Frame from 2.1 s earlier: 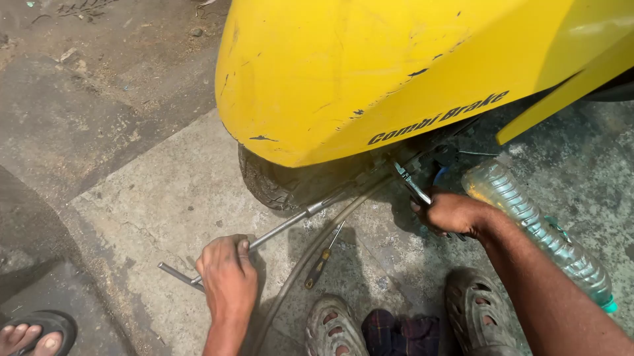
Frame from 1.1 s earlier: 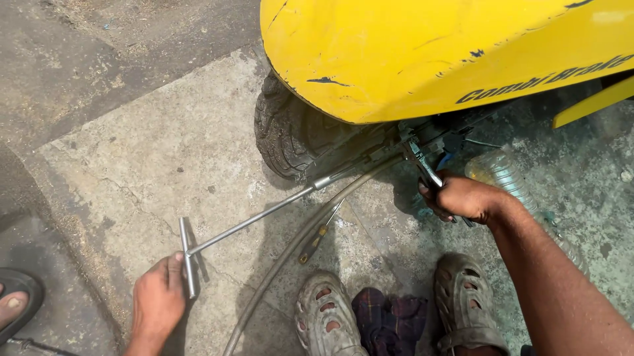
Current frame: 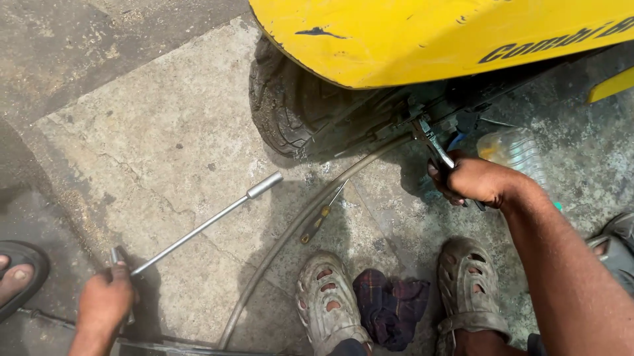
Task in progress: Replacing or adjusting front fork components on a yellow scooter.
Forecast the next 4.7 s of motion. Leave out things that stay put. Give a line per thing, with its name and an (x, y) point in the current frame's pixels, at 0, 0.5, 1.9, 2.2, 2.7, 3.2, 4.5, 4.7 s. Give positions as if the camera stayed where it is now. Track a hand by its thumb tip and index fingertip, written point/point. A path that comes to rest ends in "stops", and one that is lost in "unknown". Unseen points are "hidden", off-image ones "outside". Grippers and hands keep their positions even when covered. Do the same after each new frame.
steel T-handle socket wrench: (198, 229) (216, 235) (216, 235) (216, 235) (216, 235) (216, 235) (224, 221) (220, 225)
metal pliers: (443, 158) (450, 156) (445, 159) (450, 158) (447, 156) (447, 154) (457, 160) (458, 152)
left hand: (120, 265)/(122, 284) (357, 165)/(354, 158) (354, 144)/(364, 167) (365, 145)/(376, 154) (368, 145)/(380, 151) (362, 144)/(375, 149) (167, 258)/(147, 270) (151, 255)/(132, 270)
right hand: (440, 181)/(444, 188) (443, 178)/(452, 188) (444, 183)/(441, 187) (445, 176)/(446, 186) (439, 174)/(441, 181) (441, 176)/(441, 187) (455, 196)/(434, 163) (455, 180)/(443, 170)

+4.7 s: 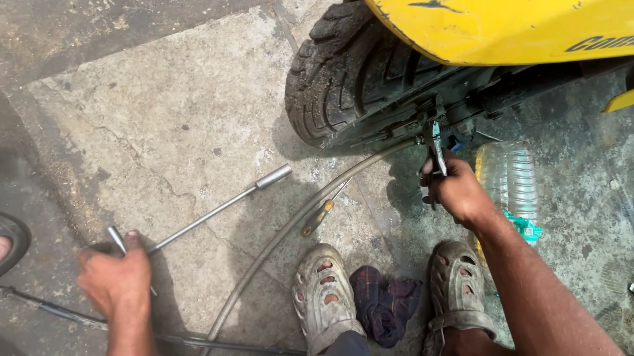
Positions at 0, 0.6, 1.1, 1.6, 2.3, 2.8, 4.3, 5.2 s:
steel T-handle socket wrench: (204, 220) (239, 230) (249, 228) (256, 227) (275, 203) (261, 192) stops
left hand: (133, 239)/(109, 254) (159, 253)/(162, 263) (146, 255)/(146, 261) (164, 245)/(164, 256) (206, 220)/(214, 225) (177, 210)/(175, 201) (162, 224)/(163, 248) (168, 226)/(168, 238)
right hand: (435, 185)/(425, 176) (420, 175)/(422, 176) (423, 180)/(427, 182) (423, 182)/(425, 185) (425, 184)/(426, 186) (425, 185)/(423, 181) (433, 185)/(433, 184) (442, 186)/(441, 186)

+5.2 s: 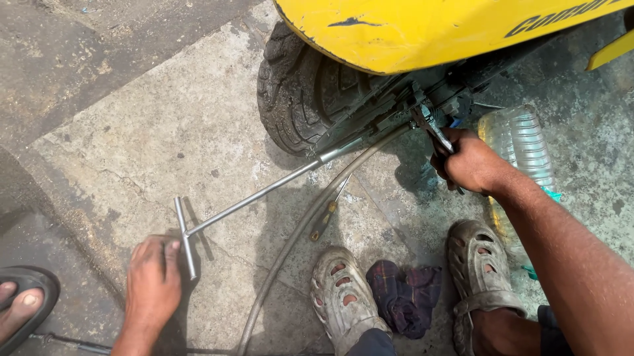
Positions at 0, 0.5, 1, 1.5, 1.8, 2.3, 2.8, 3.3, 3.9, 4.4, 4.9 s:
steel T-handle socket wrench: (260, 194) (263, 201) (262, 200) (265, 201) (263, 207) stops
left hand: (173, 246)/(177, 257) (176, 247)/(171, 246) (177, 251)/(155, 222) (192, 249)/(172, 222) (189, 249)/(202, 261) (178, 253)/(202, 276) (178, 253)/(201, 270) (178, 245)/(176, 238) (171, 255)/(188, 279) (175, 255)/(192, 275) (173, 269)/(174, 239)

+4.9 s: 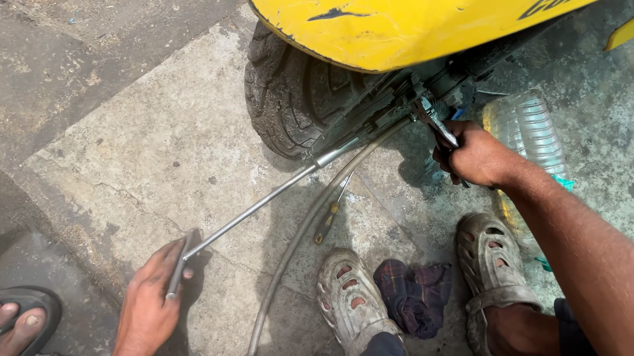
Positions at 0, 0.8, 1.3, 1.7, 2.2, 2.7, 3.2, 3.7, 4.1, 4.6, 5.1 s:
steel T-handle socket wrench: (260, 205) (263, 204) (259, 201) (259, 203) (262, 207) (261, 204) (260, 204) (267, 206) (264, 209) (274, 203) (269, 202)
left hand: (177, 273)/(177, 242) (182, 253)/(190, 285) (180, 264)/(181, 278) (176, 267)/(175, 238) (195, 259)/(165, 234) (179, 257)/(158, 229) (178, 259)/(187, 284) (168, 276)/(184, 308) (195, 270)/(198, 271) (209, 249)/(197, 232) (205, 259)/(193, 237)
right hand: (440, 157)/(441, 158) (440, 157)/(444, 157) (449, 160)/(443, 157) (439, 158)/(441, 158) (439, 158)/(441, 157) (440, 156)/(443, 158) (445, 158)/(447, 158) (453, 158)/(452, 160) (448, 157)/(449, 158) (452, 160)/(451, 160) (457, 160)/(453, 159)

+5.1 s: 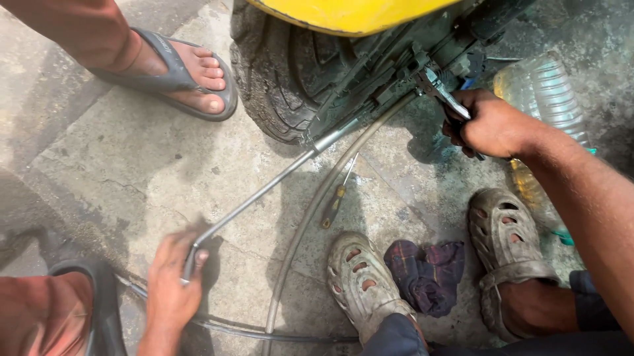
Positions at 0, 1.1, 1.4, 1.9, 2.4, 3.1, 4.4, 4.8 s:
steel T-handle socket wrench: (263, 190) (264, 197) (264, 190) (258, 193) (263, 193) (261, 204) (257, 208) (276, 211)
metal pliers: (452, 103) (452, 105) (452, 107) (442, 111) (440, 108) (434, 109) (433, 113) (436, 117)
left hand: (203, 251)/(191, 231) (205, 254)/(195, 237) (181, 249)/(207, 267) (192, 257)/(204, 267) (185, 264)/(173, 265) (204, 270)/(171, 235) (219, 262)/(199, 240) (223, 252)/(216, 270)
right hand: (456, 132)/(452, 131) (452, 132)/(454, 133) (454, 137)/(448, 135) (437, 140)/(444, 139) (438, 137)/(441, 135) (432, 137)/(436, 137) (430, 140)/(436, 142) (442, 148)/(446, 146)

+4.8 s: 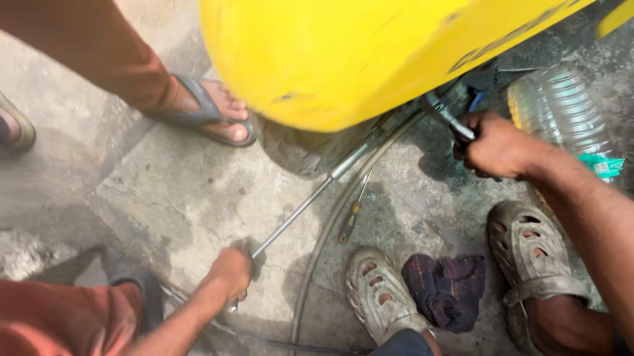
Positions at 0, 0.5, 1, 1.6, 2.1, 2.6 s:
steel T-handle socket wrench: (297, 213) (286, 226) (284, 207) (286, 191) (267, 198) (227, 184)
metal pliers: (454, 123) (445, 131) (444, 123) (445, 113) (451, 120) (442, 123)
left hand: (248, 251)/(243, 267) (246, 256)/(241, 284) (246, 253)/(236, 236) (265, 246)/(241, 241) (238, 253)/(218, 250) (183, 230)/(171, 224)
right hand: (460, 155)/(465, 152) (459, 152)/(444, 130) (453, 147)/(445, 144) (460, 149)/(444, 133) (477, 147)/(449, 114) (471, 158)/(435, 134)

